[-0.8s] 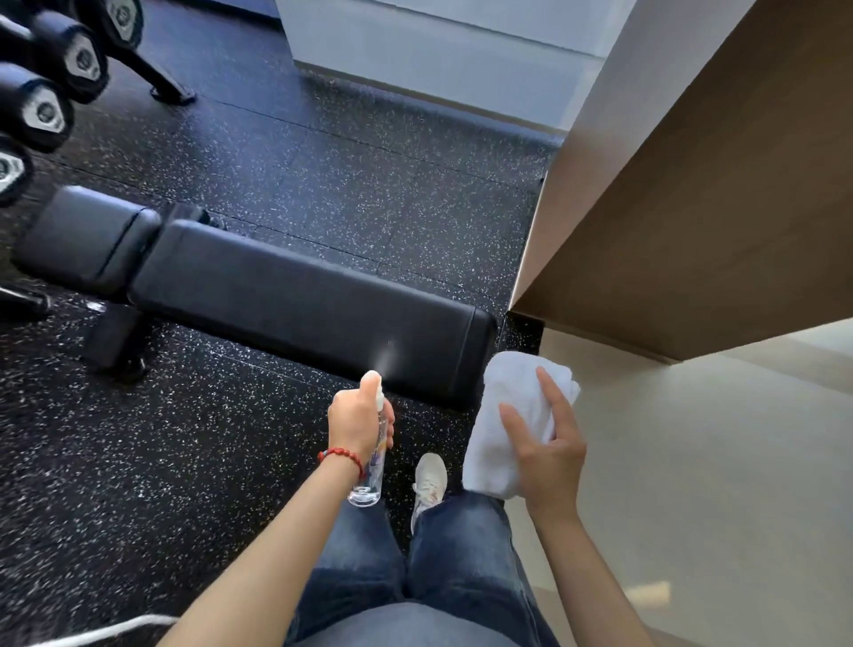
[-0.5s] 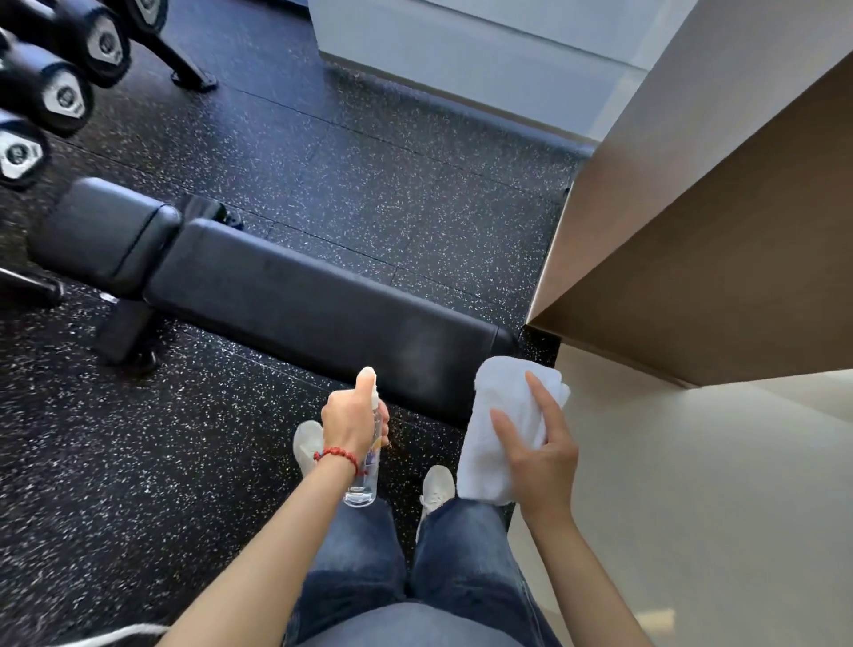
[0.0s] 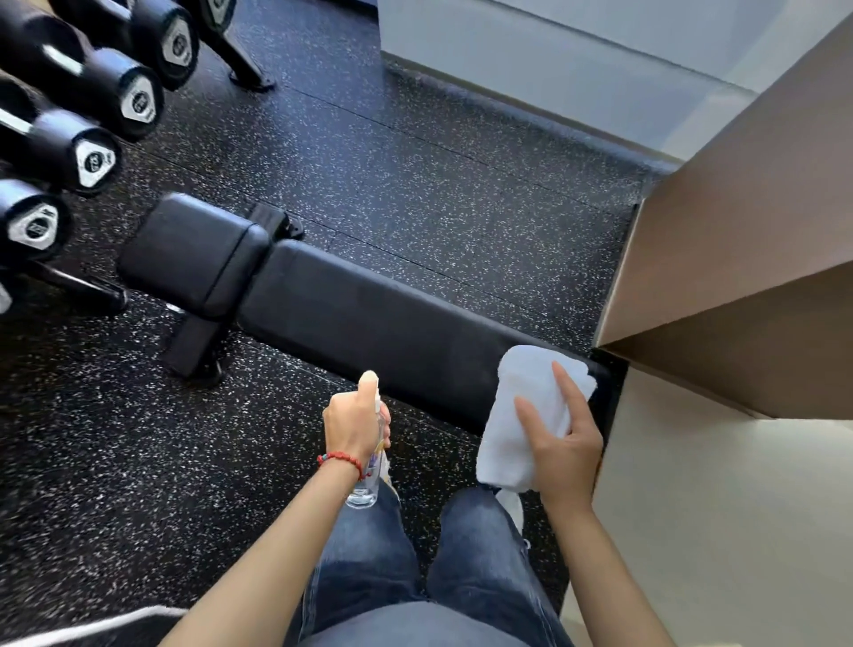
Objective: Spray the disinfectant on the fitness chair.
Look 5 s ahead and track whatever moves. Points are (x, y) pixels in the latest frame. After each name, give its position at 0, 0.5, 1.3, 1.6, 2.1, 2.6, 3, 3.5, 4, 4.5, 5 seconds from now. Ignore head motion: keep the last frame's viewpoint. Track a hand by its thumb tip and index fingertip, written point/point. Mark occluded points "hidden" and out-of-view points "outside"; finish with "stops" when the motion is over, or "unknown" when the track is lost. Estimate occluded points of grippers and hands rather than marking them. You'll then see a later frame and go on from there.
clear spray bottle: (369, 454) (234, 389) (98, 255) (43, 240) outside outside outside outside outside outside hidden
folded white cloth: (528, 414) (376, 326) (180, 166) (126, 140) outside outside outside outside outside outside hidden
left hand: (372, 374)/(393, 422) (225, 320)/(255, 359) (62, 206)/(105, 228) outside/(51, 216) outside outside outside outside outside outside unknown
right hand: (515, 400)/(553, 365) (366, 318)/(390, 276) (170, 169)/(172, 121) (118, 145)/(108, 93) outside outside outside outside outside outside unknown

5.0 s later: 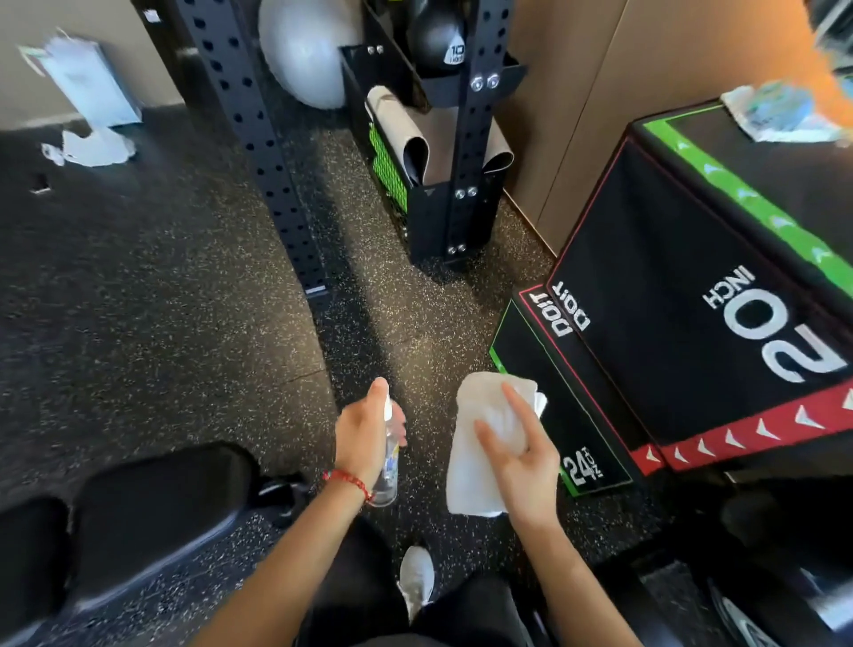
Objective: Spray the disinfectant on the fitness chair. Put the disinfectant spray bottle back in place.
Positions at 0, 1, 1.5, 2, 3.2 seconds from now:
clear spray bottle: (386, 452) (543, 199) (678, 140) (746, 89) (739, 106)
folded white cloth: (489, 440) (608, 230) (728, 189) (764, 165) (757, 184)
left hand: (379, 380)/(402, 423) (568, 158)/(560, 199) (704, 99)/(696, 139) (782, 40)/(765, 89) (756, 82)/(756, 102)
right hand: (476, 423)/(499, 386) (607, 222)/(642, 204) (728, 181)/(768, 162) (777, 145)/(812, 141) (751, 185)/(802, 175)

